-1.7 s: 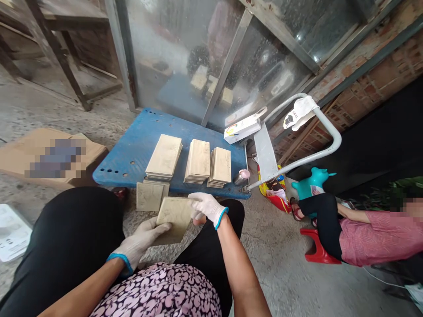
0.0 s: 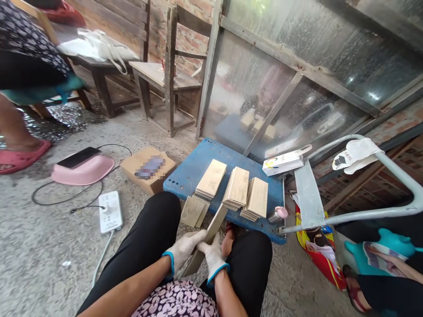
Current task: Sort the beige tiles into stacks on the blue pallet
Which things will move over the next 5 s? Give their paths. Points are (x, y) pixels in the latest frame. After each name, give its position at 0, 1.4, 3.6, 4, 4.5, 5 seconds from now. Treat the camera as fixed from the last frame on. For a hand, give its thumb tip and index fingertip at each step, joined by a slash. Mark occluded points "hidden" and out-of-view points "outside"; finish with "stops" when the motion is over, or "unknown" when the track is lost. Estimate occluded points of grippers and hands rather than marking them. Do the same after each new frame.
beige rectangular tile: (208, 236) (207, 226) (200, 216) (201, 220) (216, 200) (219, 179)
left hand: (207, 232)/(211, 238) (216, 230)/(218, 221) (202, 210)/(208, 213) (199, 207)/(211, 213) (214, 188)/(221, 196) (211, 186)/(214, 182)
right hand: (207, 224)/(210, 220) (194, 239)/(207, 221) (187, 255)/(208, 227) (203, 235)/(213, 224) unknown

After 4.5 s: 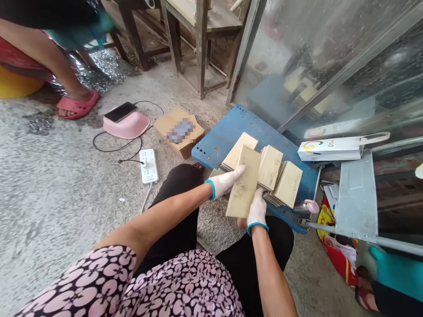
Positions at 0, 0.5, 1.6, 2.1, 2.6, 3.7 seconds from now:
beige rectangular tile: (244, 181) (245, 148) (240, 145) (239, 144) (238, 143) (235, 142)
left hand: (244, 168)/(249, 178) (238, 162)/(242, 158) (233, 155)/(232, 151) (233, 157)/(232, 150) (233, 159)/(232, 151) (226, 155)/(225, 151)

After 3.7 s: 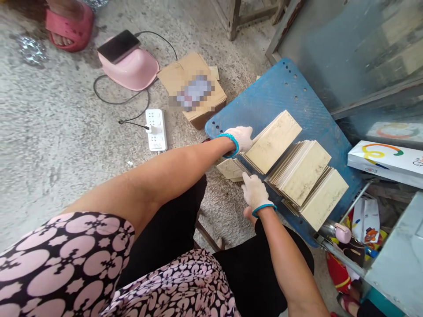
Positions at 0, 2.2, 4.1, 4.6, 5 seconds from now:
beige rectangular tile: (231, 170) (244, 177) (277, 139) stops
right hand: (244, 186)/(243, 175) (269, 173)/(269, 182) (283, 162)/(279, 162) (275, 165)/(272, 166) (247, 189)/(245, 181)

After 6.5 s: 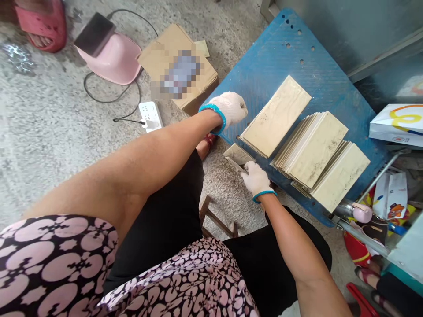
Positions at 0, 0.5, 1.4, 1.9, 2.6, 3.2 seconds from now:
beige rectangular tile: (237, 158) (237, 170) (266, 107) (273, 113) (273, 116) (277, 116)
left hand: (244, 116)/(241, 118) (233, 141)/(239, 138) (258, 110)/(257, 112) (271, 114)/(269, 115) (270, 105)/(261, 110) (245, 152)/(256, 106)
right hand: (243, 174)/(244, 170) (246, 169)/(247, 171) (313, 132)/(310, 133) (311, 138)/(306, 139) (301, 138)/(296, 138) (271, 153)/(277, 144)

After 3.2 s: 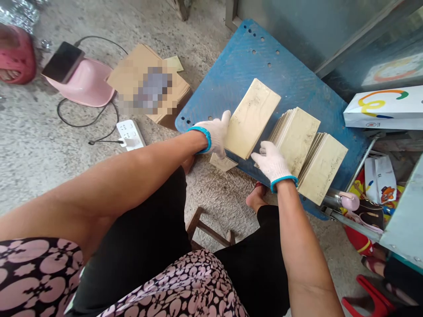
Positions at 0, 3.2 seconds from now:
right hand: (251, 154)/(257, 145) (269, 148)/(268, 146)

